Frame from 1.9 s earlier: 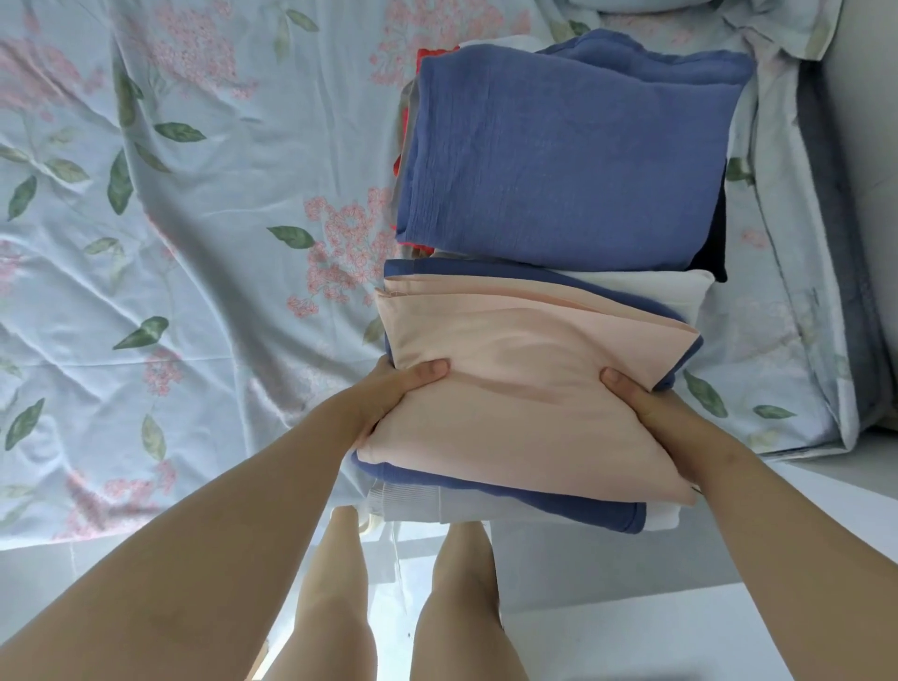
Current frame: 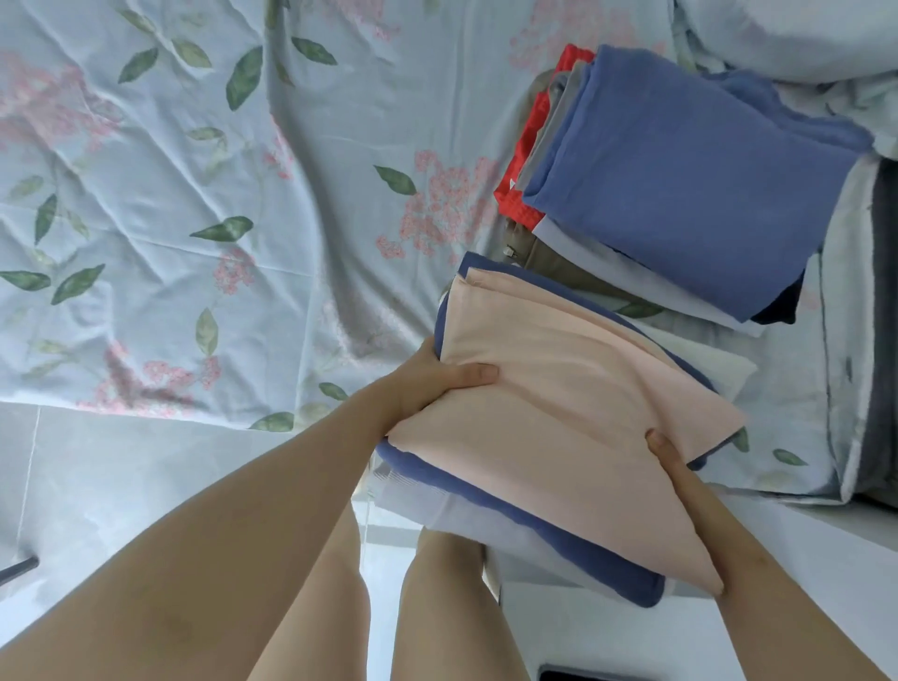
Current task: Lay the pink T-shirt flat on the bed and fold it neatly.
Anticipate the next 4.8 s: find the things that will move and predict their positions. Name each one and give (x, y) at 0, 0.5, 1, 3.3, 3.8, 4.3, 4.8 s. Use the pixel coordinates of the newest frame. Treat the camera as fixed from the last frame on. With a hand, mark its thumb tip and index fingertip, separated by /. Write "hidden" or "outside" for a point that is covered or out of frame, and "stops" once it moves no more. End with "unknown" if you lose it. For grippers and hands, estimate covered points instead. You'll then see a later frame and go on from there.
pink-topped stack of folded clothes: (554, 428) (6, 430) hidden outside outside outside outside
left hand: (502, 372)/(479, 335) outside/(85, 294) unknown

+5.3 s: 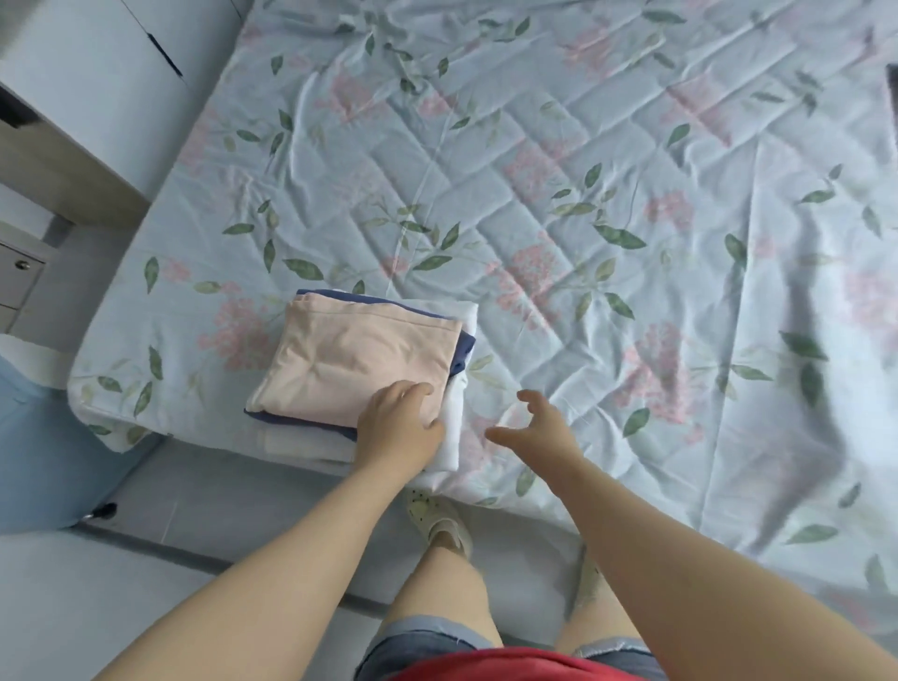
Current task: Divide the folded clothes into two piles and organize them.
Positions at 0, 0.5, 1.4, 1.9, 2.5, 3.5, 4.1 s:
left hand: (435, 413)/(427, 377) (814, 496)/(801, 450) outside outside outside outside outside
right hand: (486, 427)/(517, 387) (844, 531)/(858, 480) outside outside outside outside outside

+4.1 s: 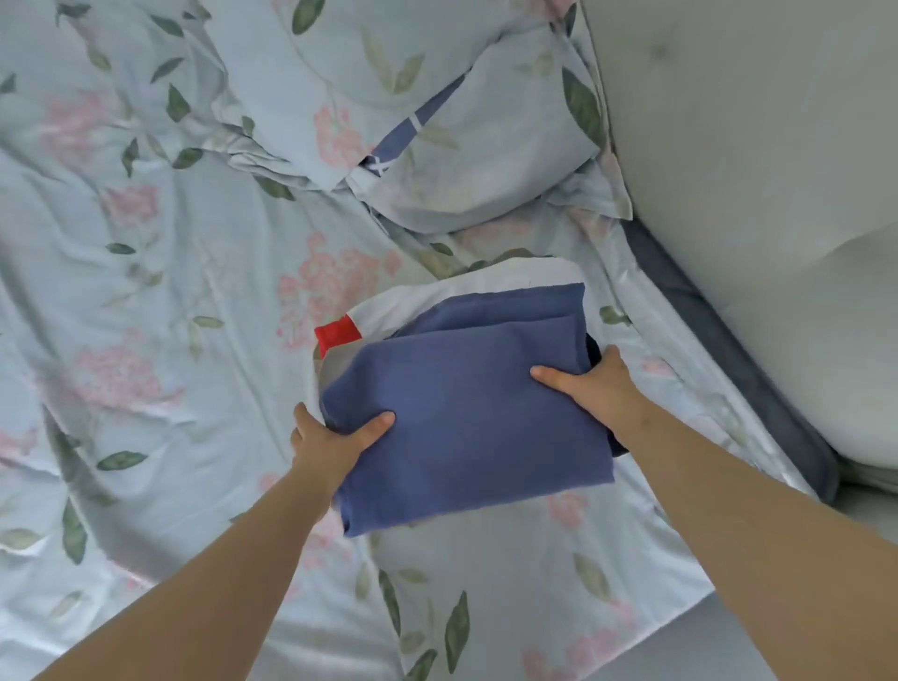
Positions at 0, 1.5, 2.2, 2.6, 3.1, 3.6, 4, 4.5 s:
blue-topped stack of folded clothes: (466, 400) (496, 425) (489, 466) (384, 651) outside outside outside outside
left hand: (399, 405)/(315, 392) (400, 417)/(406, 439) (386, 469)/(389, 457) outside outside unknown
right hand: (524, 364)/(589, 349) (546, 369)/(554, 374) (546, 420)/(549, 408) (415, 587)/(423, 553) outside outside unknown

